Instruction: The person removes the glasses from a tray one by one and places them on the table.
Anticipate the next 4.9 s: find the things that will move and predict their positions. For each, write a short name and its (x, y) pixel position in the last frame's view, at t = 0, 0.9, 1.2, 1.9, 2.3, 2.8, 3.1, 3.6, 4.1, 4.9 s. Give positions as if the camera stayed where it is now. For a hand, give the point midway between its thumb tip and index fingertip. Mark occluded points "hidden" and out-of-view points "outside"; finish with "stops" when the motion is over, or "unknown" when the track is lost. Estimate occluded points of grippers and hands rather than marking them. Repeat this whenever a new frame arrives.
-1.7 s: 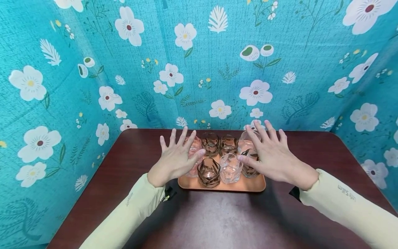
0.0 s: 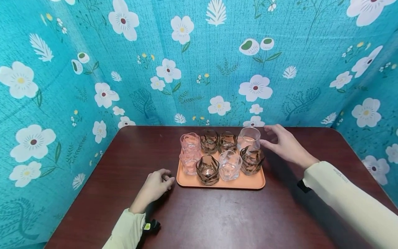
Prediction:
clear faceted glass with smooth rim: (249, 138) (249, 138) (248, 137) (248, 137) (248, 137) (249, 136) (253, 134) (263, 131) (267, 133) (267, 133)
right hand: (265, 134) (255, 134) (255, 134) (254, 134) (254, 134) (254, 132) (260, 127) (270, 125) (274, 127) (274, 127)

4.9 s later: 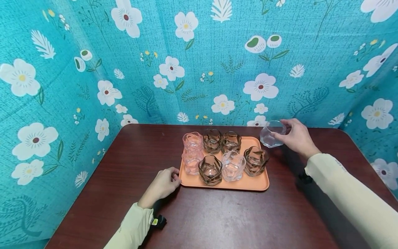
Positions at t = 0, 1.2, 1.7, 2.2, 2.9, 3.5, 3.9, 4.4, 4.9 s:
right hand: (280, 127) (276, 124) (276, 120) (267, 127) (258, 148) (258, 157) stops

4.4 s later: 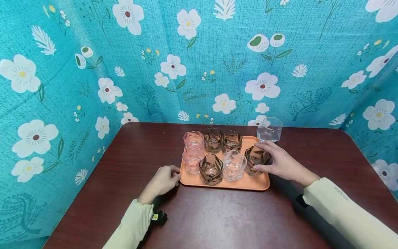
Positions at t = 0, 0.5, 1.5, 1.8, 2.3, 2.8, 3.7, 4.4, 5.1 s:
brown faceted glass: (257, 160) (257, 160) (258, 161) (261, 159) (281, 155) (295, 152) (296, 140) (293, 135) (292, 134)
right hand: (258, 157) (258, 157) (259, 157) (264, 156) (285, 152) (299, 147) (300, 134) (297, 128) (296, 119)

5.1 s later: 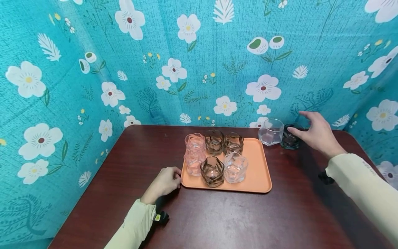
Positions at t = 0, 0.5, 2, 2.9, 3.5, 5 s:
brown faceted glass: (233, 143) (233, 143) (234, 143) (262, 140) (283, 152) (276, 151)
right hand: (297, 120) (263, 130) (236, 139) (264, 135) (288, 149) (283, 148)

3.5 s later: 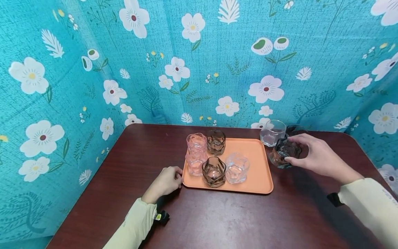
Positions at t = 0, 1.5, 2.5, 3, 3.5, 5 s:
clear glass with wavy rim: (237, 169) (237, 169) (237, 169) (238, 169) (239, 169) (310, 175)
right hand: (290, 150) (285, 150) (249, 162) (238, 164) (239, 164) (313, 170)

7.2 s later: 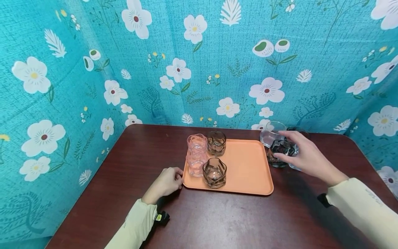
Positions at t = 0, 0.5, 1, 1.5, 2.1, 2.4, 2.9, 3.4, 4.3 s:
brown faceted glass: (216, 143) (216, 143) (216, 143) (216, 143) (217, 143) (219, 143) (236, 141) (253, 149) (294, 180)
right hand: (281, 144) (247, 141) (227, 139) (218, 138) (219, 139) (221, 139) (237, 137) (255, 145) (298, 177)

